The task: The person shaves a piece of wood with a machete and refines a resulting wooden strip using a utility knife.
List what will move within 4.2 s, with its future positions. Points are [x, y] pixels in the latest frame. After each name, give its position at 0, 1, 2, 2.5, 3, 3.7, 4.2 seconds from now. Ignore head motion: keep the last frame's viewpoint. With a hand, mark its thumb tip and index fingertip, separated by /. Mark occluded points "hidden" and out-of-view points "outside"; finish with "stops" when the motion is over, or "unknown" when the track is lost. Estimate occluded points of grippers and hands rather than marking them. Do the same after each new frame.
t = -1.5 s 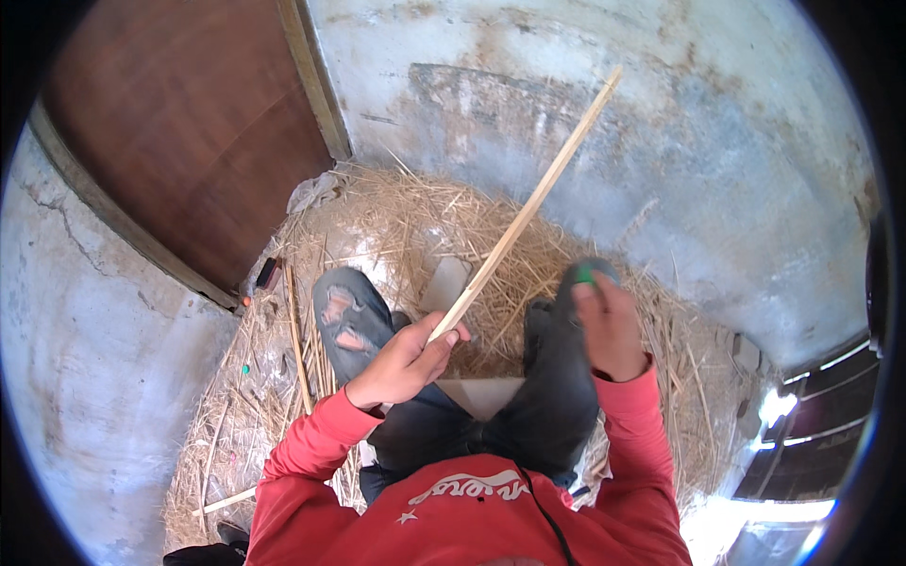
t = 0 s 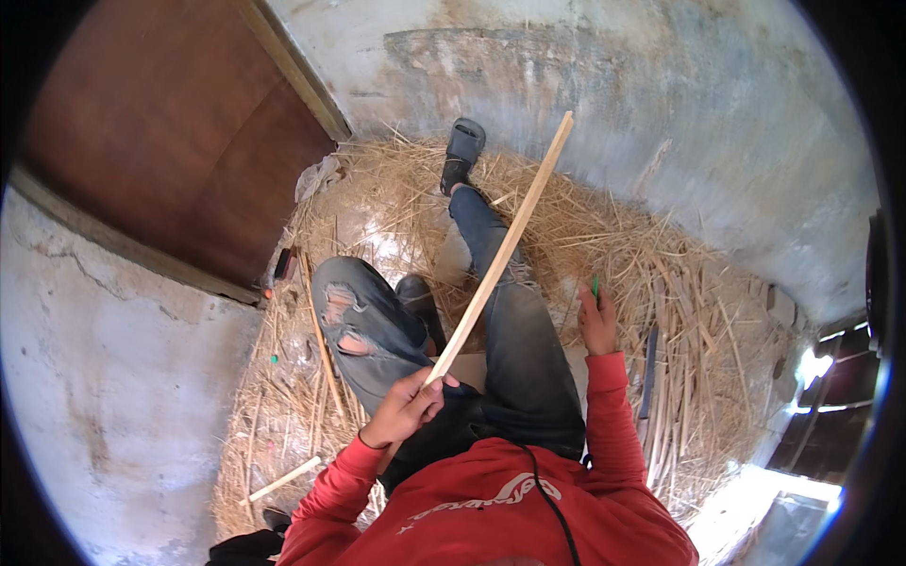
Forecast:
long pale wooden strip: [501, 260] [463, 288] [463, 293] [449, 308] [426, 346] [396, 380] [450, 296]
green utility knife: [596, 289] [539, 276] [440, 353] [429, 367] [436, 357] [504, 286] [552, 232]
left hand: [437, 383]/[452, 386] [424, 371]/[423, 366] [423, 368]/[413, 368] [402, 394]/[392, 390] [378, 430]/[371, 427] [325, 470]/[320, 471] [397, 401]/[396, 397]
right hand: [589, 286]/[579, 295] [532, 247]/[528, 261] [434, 359]/[456, 370] [421, 374]/[444, 376] [426, 362]/[445, 367] [613, 225]/[613, 249] [530, 229]/[532, 233]

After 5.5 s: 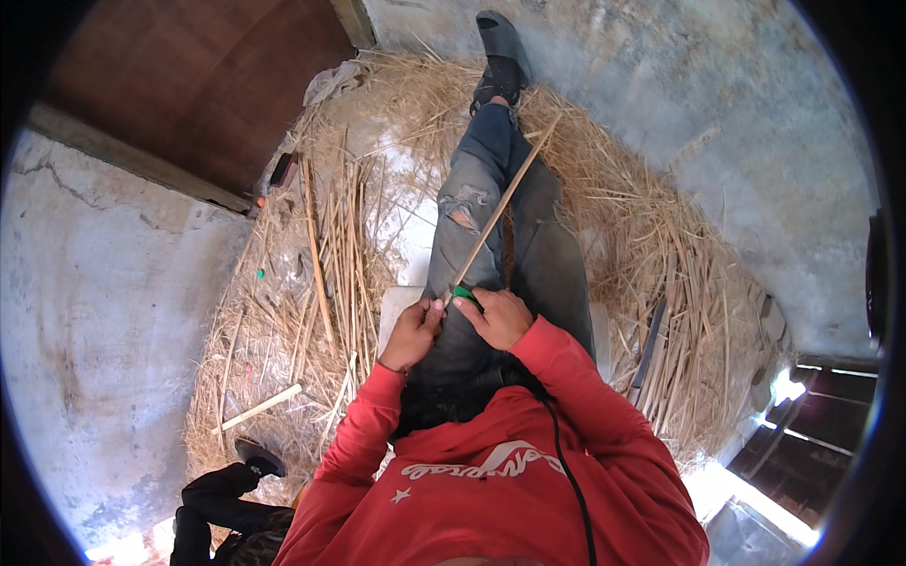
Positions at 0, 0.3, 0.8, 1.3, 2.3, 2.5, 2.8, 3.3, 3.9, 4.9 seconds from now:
long pale wooden strip: [495, 216] [499, 211] [496, 225] [468, 288] [491, 155] [481, 159] [482, 163] [486, 161] [502, 191] [477, 197]
green utility knife: [464, 294] [464, 296] [463, 296] [484, 270] [540, 203] [540, 209] [537, 218] [529, 235] [467, 282] [520, 232]
left hand: [438, 301]/[443, 320] [438, 292]/[440, 310] [435, 311]/[424, 320] [382, 384]/[376, 395] [432, 287]/[441, 310] [429, 288]/[438, 311] [430, 290]/[438, 312] [438, 285]/[449, 302] [446, 287]/[457, 306] [422, 307]/[435, 324]
right hand: [460, 303]/[475, 305] [461, 305]/[476, 311] [455, 306]/[472, 313] [521, 233]/[524, 251] [531, 212]/[540, 194] [533, 217]/[544, 194] [530, 227]/[532, 198] [520, 242]/[529, 220] [461, 292]/[475, 297] [505, 239]/[508, 246]

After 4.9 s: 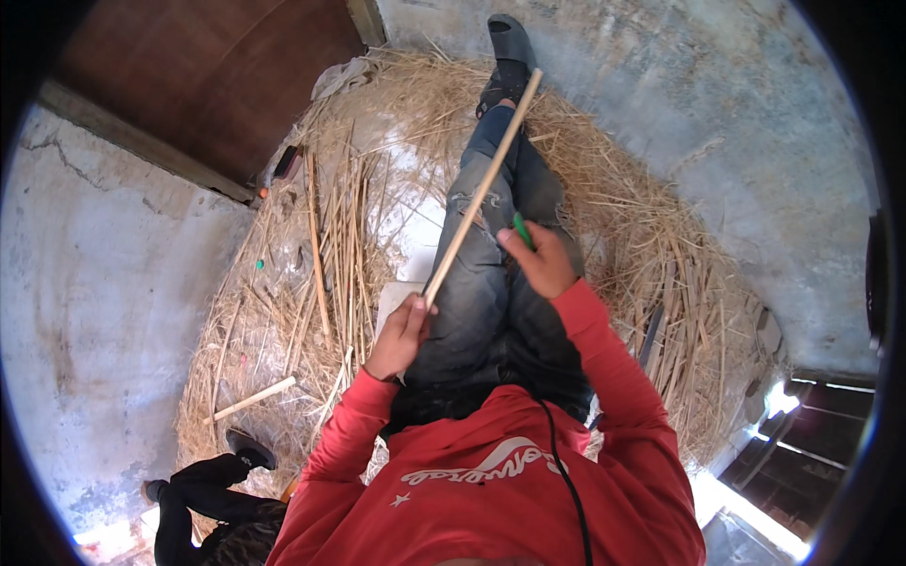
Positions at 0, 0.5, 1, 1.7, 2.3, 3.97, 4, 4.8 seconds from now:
long pale wooden strip: [481, 194] [503, 208] [504, 223] [480, 243] [478, 244] [473, 199] [473, 199] [483, 200]
green utility knife: [522, 231] [488, 248] [465, 294] [446, 311] [447, 320] [459, 268] [459, 268] [473, 262]
left hand: [421, 300]/[434, 318] [444, 307]/[441, 287] [445, 315]/[442, 291] [418, 342]/[416, 313] [411, 358]/[411, 331] [431, 317]/[430, 289] [432, 317]/[432, 291] [434, 323]/[436, 295]
right hand: [507, 237]/[510, 244] [482, 257]/[490, 267] [460, 301]/[477, 308] [440, 321]/[458, 317] [441, 328]/[461, 320] [452, 277]/[473, 277] [452, 277]/[472, 278] [464, 271]/[488, 266]

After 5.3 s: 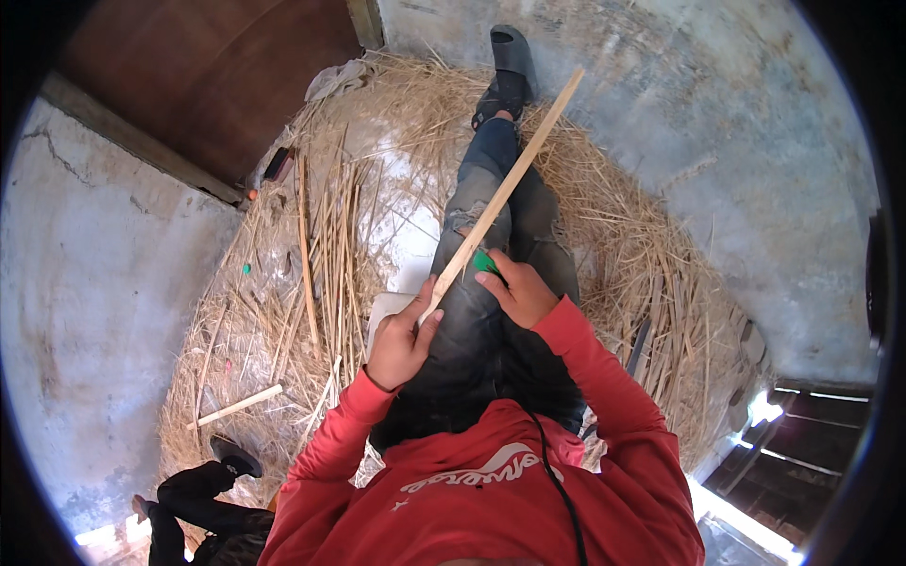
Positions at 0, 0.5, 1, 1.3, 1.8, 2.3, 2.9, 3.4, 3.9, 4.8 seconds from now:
long pale wooden strip: [500, 200] [497, 203] [492, 203] [485, 198] [483, 191] [475, 196] [486, 201] [486, 192] [488, 207] [462, 172]
green utility knife: [486, 263] [484, 269] [478, 270] [484, 249] [471, 250] [473, 242] [490, 238] [479, 234] [501, 234] [546, 236]
left hand: [438, 317]/[427, 278] [438, 321]/[430, 298] [435, 320]/[431, 299] [432, 316]/[425, 295] [432, 313]/[438, 298] [427, 323]/[437, 307] [425, 323]/[419, 294] [427, 324]/[443, 307] [434, 326]/[434, 296] [416, 305]/[425, 280]
right hand: [482, 277]/[486, 262] [478, 281]/[489, 267] [474, 278]/[478, 290] [476, 259]/[493, 248] [464, 261]/[462, 259] [462, 251]/[473, 240] [478, 253]/[500, 246] [478, 240]/[473, 268] [491, 241]/[511, 237] [515, 255]/[525, 236]

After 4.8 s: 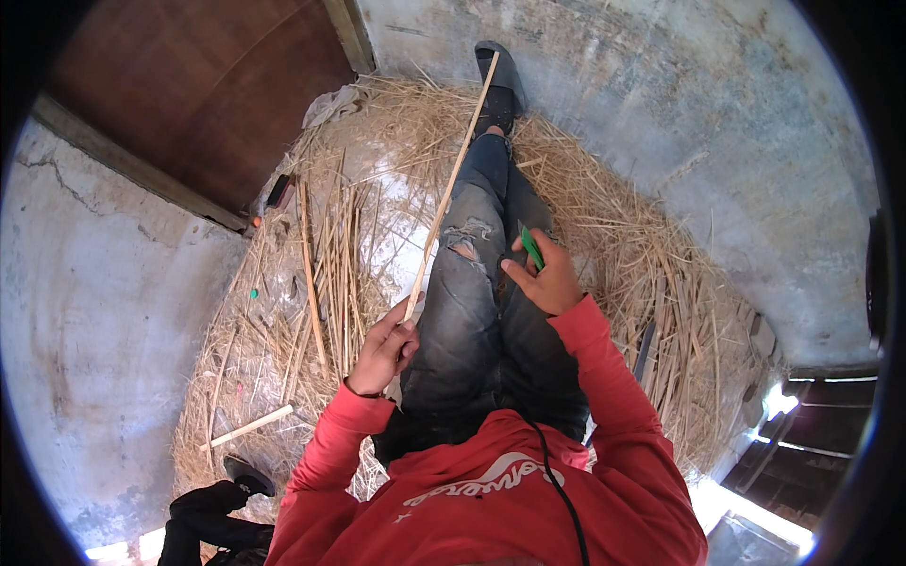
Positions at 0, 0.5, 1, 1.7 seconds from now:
long pale wooden strip: [449, 191] [485, 254] [443, 235] [567, 180]
green utility knife: [531, 246] [523, 231] [580, 238] [637, 311]
left hand: [411, 321]/[420, 296] [426, 340]/[449, 324] [384, 269]/[377, 225] [567, 179]/[558, 179]
right hand: [505, 267]/[515, 248] [506, 246]/[504, 219] [552, 249]/[561, 236] [628, 384]/[643, 396]

